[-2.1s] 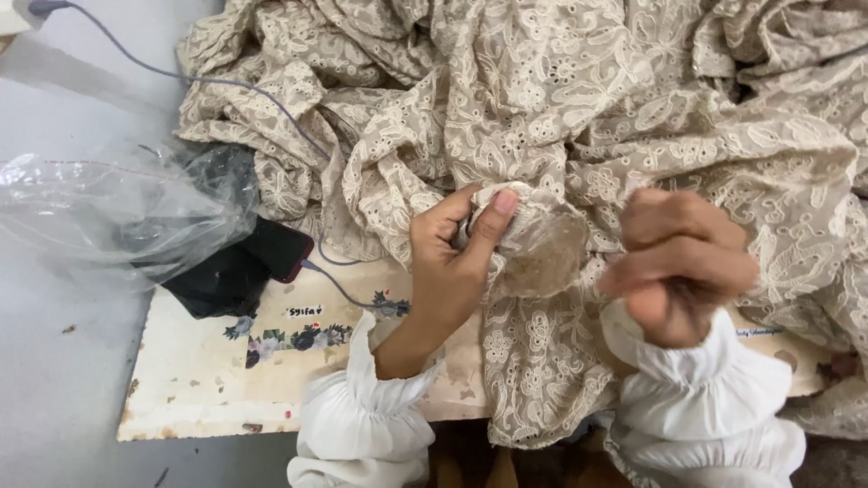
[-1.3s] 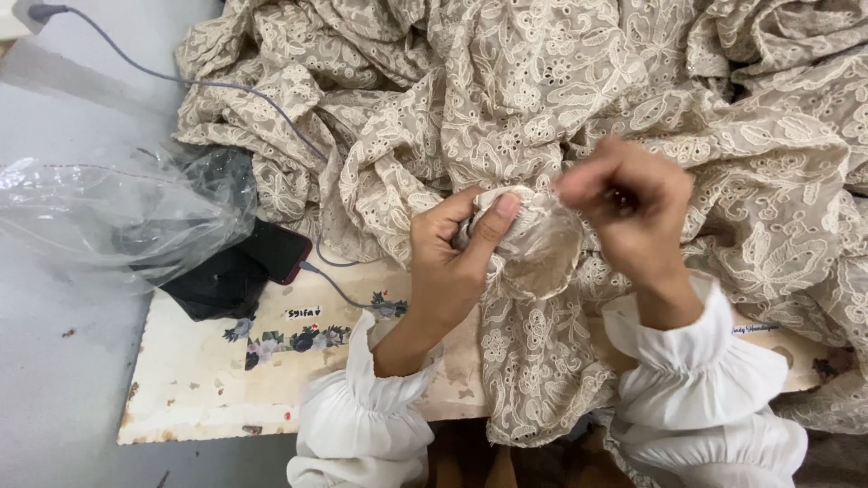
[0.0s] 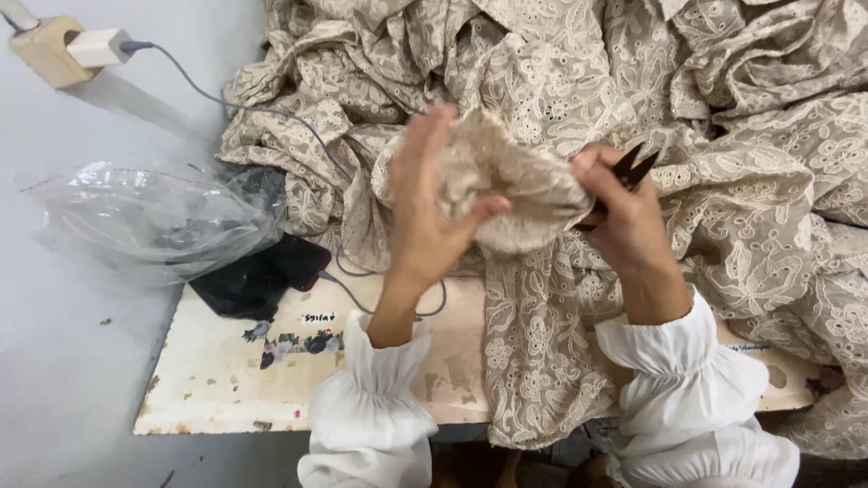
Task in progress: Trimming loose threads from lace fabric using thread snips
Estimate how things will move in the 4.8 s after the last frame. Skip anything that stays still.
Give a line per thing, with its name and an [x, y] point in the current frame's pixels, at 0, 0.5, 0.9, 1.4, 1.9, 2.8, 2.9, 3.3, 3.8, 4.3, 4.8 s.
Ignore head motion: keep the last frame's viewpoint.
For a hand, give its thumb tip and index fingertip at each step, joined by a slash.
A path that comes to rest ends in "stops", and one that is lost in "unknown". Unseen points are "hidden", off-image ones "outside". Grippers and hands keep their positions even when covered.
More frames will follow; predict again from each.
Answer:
beige lace garment: [522, 190] [523, 206] [529, 163] [514, 147] [474, 94] [537, 222] [549, 271] [560, 313] [569, 306] [503, 273] [506, 243]
dark thread snips: [627, 172] [641, 187] [688, 127] [590, 192] [594, 99] [715, 272] [729, 292] [786, 375] [621, 426] [596, 286] [621, 283]
left hand: [510, 208]/[451, 114] [515, 200]/[508, 210] [450, 172]/[444, 179] [404, 138]/[429, 139] [367, 116]/[365, 108] [358, 185]/[344, 168] [330, 223]/[322, 202] [454, 329]/[459, 306] [500, 276]/[495, 277] [457, 271]/[438, 245] [446, 265]/[434, 243]
right hand: [578, 170]/[564, 172] [584, 172]/[588, 123] [638, 119]/[645, 139] [619, 106]/[607, 117] [575, 76]/[553, 106] unknown

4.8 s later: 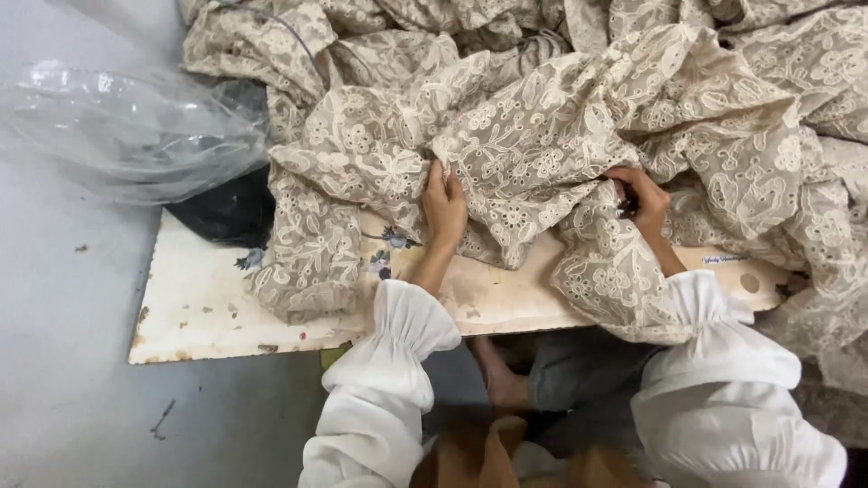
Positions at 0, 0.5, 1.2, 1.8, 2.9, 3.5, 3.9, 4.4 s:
beige lace garment: [515, 163] [512, 185] [520, 164] [614, 148] stops
dark thread snips: [628, 199] [641, 212] [646, 201] [677, 179] [642, 179] [668, 181] [683, 198] [674, 189]
left hand: [453, 187]/[439, 165] [466, 192]/[430, 157] [456, 161]/[444, 146] [601, 194]/[596, 182] [596, 192]/[597, 196] [605, 186]/[604, 196] [586, 190]/[592, 193] [580, 187]/[584, 199]
right hand: [608, 184]/[604, 179] [627, 188]/[619, 184] [634, 180]/[624, 178] [598, 185]/[605, 167] [621, 190]/[607, 169] [609, 179]/[604, 177] [625, 209]/[636, 182] [653, 196]/[668, 173]

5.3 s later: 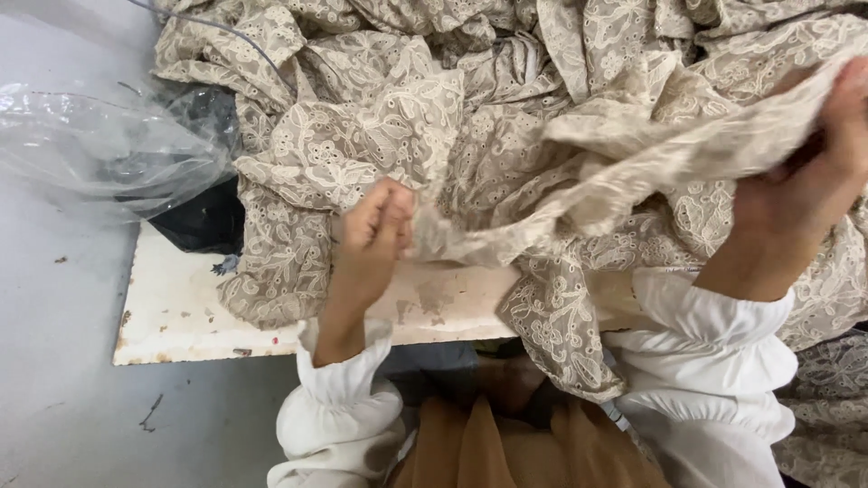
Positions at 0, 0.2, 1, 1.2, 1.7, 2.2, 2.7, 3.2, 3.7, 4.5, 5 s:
beige lace garment: [570, 197] [572, 205] [557, 209] [561, 206] [547, 218] [566, 229] [570, 222] [556, 222] [541, 249] [530, 244] [534, 243]
dark thread snips: [800, 152] [777, 157] [678, 181] [706, 155] [650, 135] [662, 276] [651, 253] [600, 265] [654, 289] [601, 267] [647, 267]
left hand: [413, 199]/[424, 218] [529, 239]/[520, 198] [498, 224]/[463, 211] [469, 235]/[471, 197] [470, 239]/[462, 253] [445, 251]/[517, 232] [425, 287]/[500, 225] [417, 293]/[484, 224] [496, 258]/[519, 271] [519, 258]/[485, 262] [521, 259]/[487, 262]
right hand: [840, 71]/[791, 78] [845, 53]/[833, 12] [621, 183]/[628, 205] [655, 152]/[659, 185] [590, 133]/[606, 119] [592, 249]/[593, 254] [626, 254]/[656, 235] [581, 268]/[607, 253] [598, 268]/[590, 280] [570, 269]/[592, 255] [606, 284]/[634, 238]

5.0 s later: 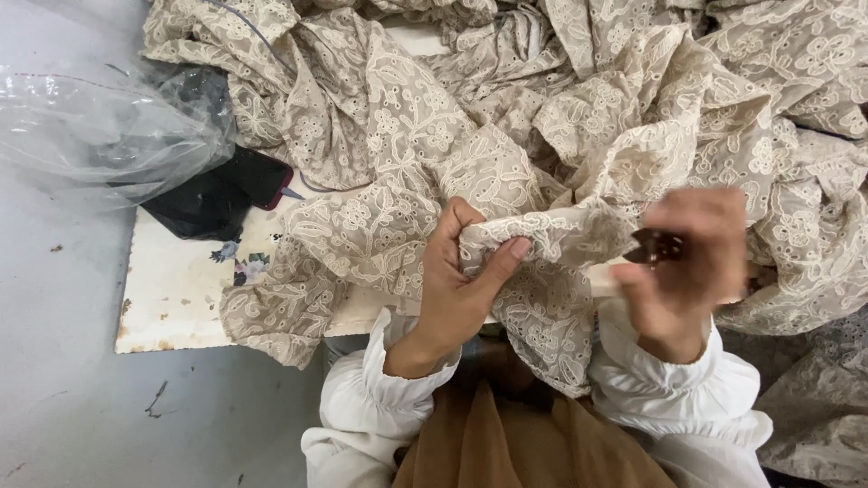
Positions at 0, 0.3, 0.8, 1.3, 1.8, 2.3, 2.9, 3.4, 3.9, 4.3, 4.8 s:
beige lace garment: [536, 224] [527, 222] [524, 219] [530, 208] [531, 207] [540, 204] [534, 207] [534, 209] [531, 219] stops
dark thread snips: [654, 247] [630, 205] [613, 251] [586, 264] [569, 251] [568, 245] [600, 248] [579, 245] [572, 236] [567, 229] [588, 245]
left hand: [522, 241]/[487, 245] [486, 236]/[467, 245] [483, 227]/[484, 243] [514, 236]/[483, 247] [505, 228]/[469, 239] [502, 225]/[467, 242] [501, 223]/[470, 237] [493, 221]/[465, 236] [469, 212]/[447, 230] [462, 210]/[450, 210] [461, 212]/[450, 213]
right hand: [610, 265]/[640, 216] [579, 192]/[588, 187] [553, 223]/[547, 235] [527, 246]/[537, 225] [549, 256]/[561, 235] [542, 238]/[552, 218] [562, 272]/[562, 275] [562, 249]/[571, 235] [627, 261]/[628, 280] [553, 235]/[575, 216] [570, 250]/[583, 243]

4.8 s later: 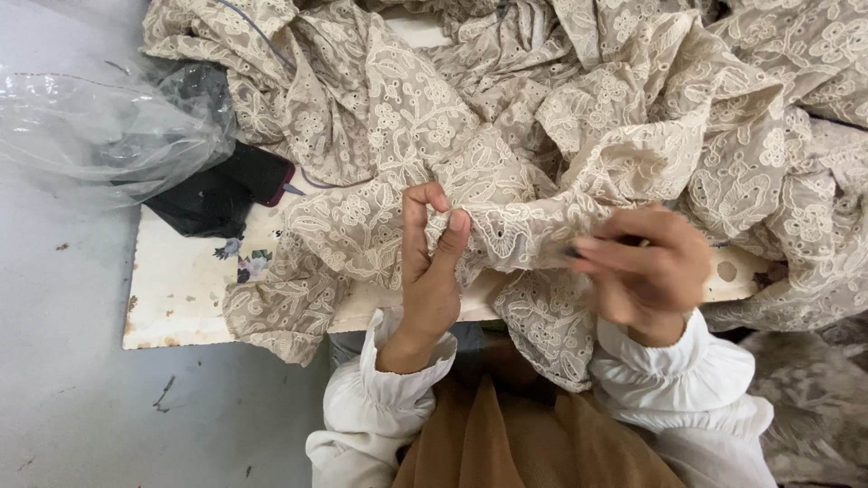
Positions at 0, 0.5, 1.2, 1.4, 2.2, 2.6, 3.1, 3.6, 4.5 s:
beige lace garment: [526, 220] [523, 224] [542, 201] [551, 182] [557, 156] [542, 154] [546, 164] [538, 169] [544, 149]
dark thread snips: [590, 248] [586, 225] [651, 172] [846, 146] [728, 54] [604, 141] [631, 129] [623, 151] [597, 136]
left hand: [461, 214]/[450, 214] [489, 216]/[492, 215] [508, 173]/[474, 148] [405, 123]/[392, 132] [485, 138]/[470, 123] [530, 115]/[501, 132] [529, 127]/[526, 125] [495, 117]/[493, 128] [506, 133]/[503, 142]
right hand: [571, 253]/[584, 246] [550, 233]/[551, 192] [586, 168]/[589, 182] [758, 131]/[743, 148] [658, 53]/[660, 70] [558, 90]/[571, 78] [581, 99]/[578, 100] [561, 151]/[561, 153] [553, 141]/[566, 117]

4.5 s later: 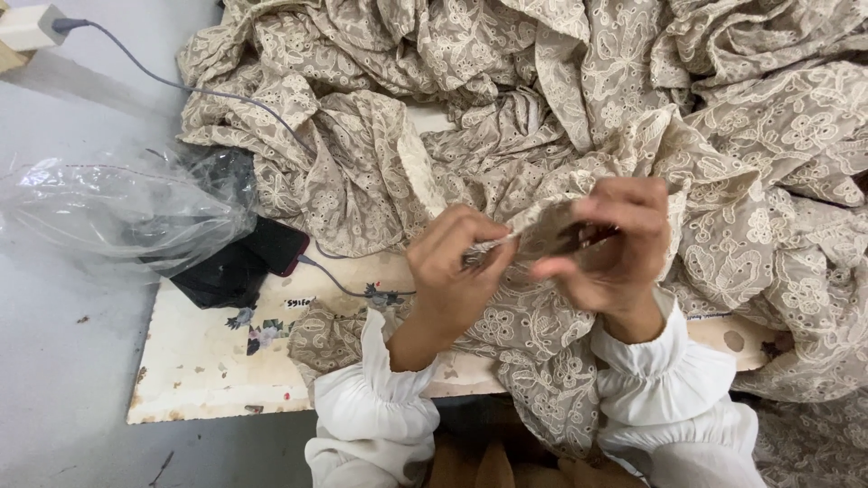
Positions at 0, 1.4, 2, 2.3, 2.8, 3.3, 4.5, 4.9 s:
beige lace garment: [542, 244] [513, 267] [499, 277] [508, 272] [504, 284] [496, 269] [502, 276] [498, 268]
dark thread snips: [590, 235] [552, 230] [579, 295] [626, 294] [574, 321] [595, 330] [556, 367] [578, 352]
left hand: [507, 229]/[505, 239] [460, 226]/[460, 237] [418, 309]/[427, 306] [394, 279]/[368, 240] [492, 310]/[517, 322] [465, 312]/[482, 304] [461, 332]/[494, 314] [466, 328]/[472, 261]
right hand: [550, 239]/[561, 217] [512, 232]/[506, 211] [557, 280]/[549, 271] [610, 288]/[627, 253] [560, 276]/[560, 281] [539, 311]/[533, 297] [517, 344]/[516, 330] [540, 395]/[542, 334]

